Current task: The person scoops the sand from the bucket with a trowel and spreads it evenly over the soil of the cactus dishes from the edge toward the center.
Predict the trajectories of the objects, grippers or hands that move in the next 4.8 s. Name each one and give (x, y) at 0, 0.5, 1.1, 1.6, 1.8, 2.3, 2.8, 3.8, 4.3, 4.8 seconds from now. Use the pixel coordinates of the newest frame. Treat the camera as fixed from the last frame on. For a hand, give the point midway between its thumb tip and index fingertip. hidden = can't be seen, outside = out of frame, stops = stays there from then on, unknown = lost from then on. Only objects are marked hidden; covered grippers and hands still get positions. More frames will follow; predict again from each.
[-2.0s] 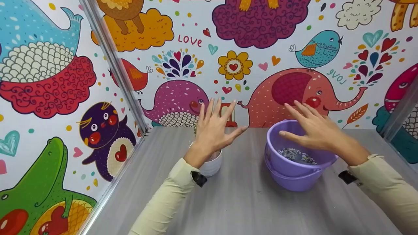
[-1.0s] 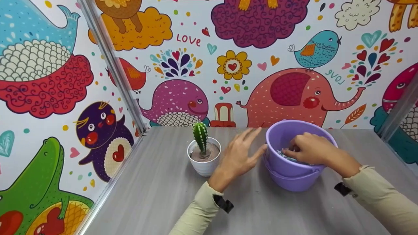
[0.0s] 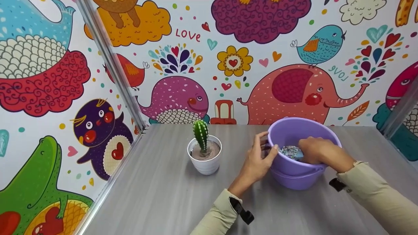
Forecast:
light blue plastic trowel: (298, 153) (301, 151) (297, 151) (296, 152) (296, 152) (297, 150) (297, 147) (299, 140) (297, 138) (282, 137)
left hand: (274, 142) (274, 143) (274, 143) (274, 143) (273, 143) (273, 143) (273, 143) (271, 141) (257, 135) (226, 128)
right hand: (304, 163) (311, 154) (306, 153) (303, 155) (305, 154) (304, 153) (306, 150) (309, 146) (306, 144) (292, 144)

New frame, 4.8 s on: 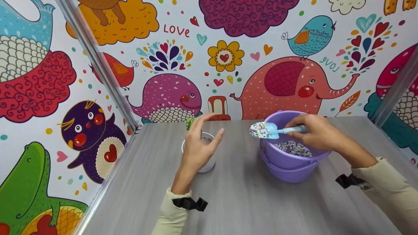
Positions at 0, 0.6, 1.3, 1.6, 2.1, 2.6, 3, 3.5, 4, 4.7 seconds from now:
light blue plastic trowel: (276, 131) (258, 132) (243, 134) (237, 134) (231, 136) (229, 136) (226, 137) (226, 135) stops
left hand: (220, 124) (193, 135) (198, 147) stops
right hand: (286, 137) (268, 136) (252, 139) (246, 138) (241, 140) (238, 139) (235, 138) (235, 137) stops

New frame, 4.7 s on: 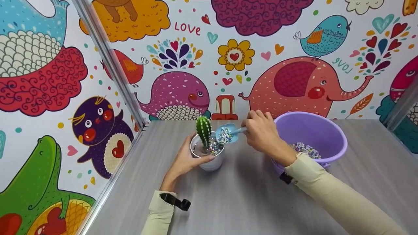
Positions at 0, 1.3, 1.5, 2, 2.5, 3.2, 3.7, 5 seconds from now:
light blue plastic trowel: (233, 133) (233, 130) (233, 130) (231, 130) (230, 128) (232, 127) (240, 128) (290, 120)
left hand: (204, 146) (208, 149) (207, 149) (205, 148) (208, 150) (208, 150) (207, 148) (215, 132)
right hand: (244, 133) (245, 129) (245, 129) (242, 129) (241, 127) (242, 125) (251, 129) (305, 128)

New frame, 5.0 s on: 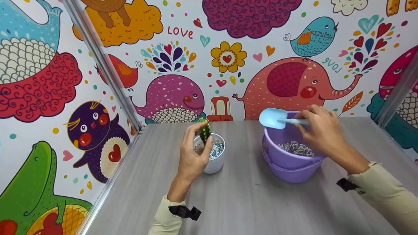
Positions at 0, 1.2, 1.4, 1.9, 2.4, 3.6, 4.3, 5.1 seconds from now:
light blue plastic trowel: (282, 119) (295, 137) (298, 136) (296, 140) (295, 144) (292, 147) (292, 145) (294, 143)
left hand: (209, 133) (265, 145) (268, 143) (272, 138) stops
right hand: (297, 127) (305, 136) (305, 134) (304, 136) (306, 143) (301, 148) (300, 148) (303, 145)

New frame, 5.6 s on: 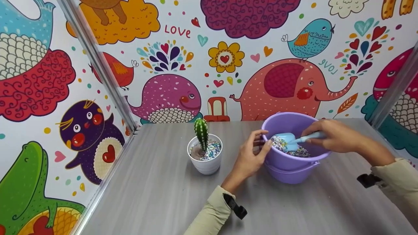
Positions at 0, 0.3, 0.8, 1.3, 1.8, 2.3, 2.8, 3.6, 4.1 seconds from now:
light blue plastic trowel: (295, 141) (297, 139) (297, 139) (296, 137) (287, 132) (273, 132) (259, 133) (242, 133) (236, 135)
left hand: (270, 140) (269, 140) (267, 138) (259, 134) (233, 126) (205, 127) (201, 136) (203, 148) (203, 149)
right hand: (304, 145) (306, 144) (306, 144) (304, 142) (297, 138) (282, 138) (268, 138) (251, 136) (244, 138)

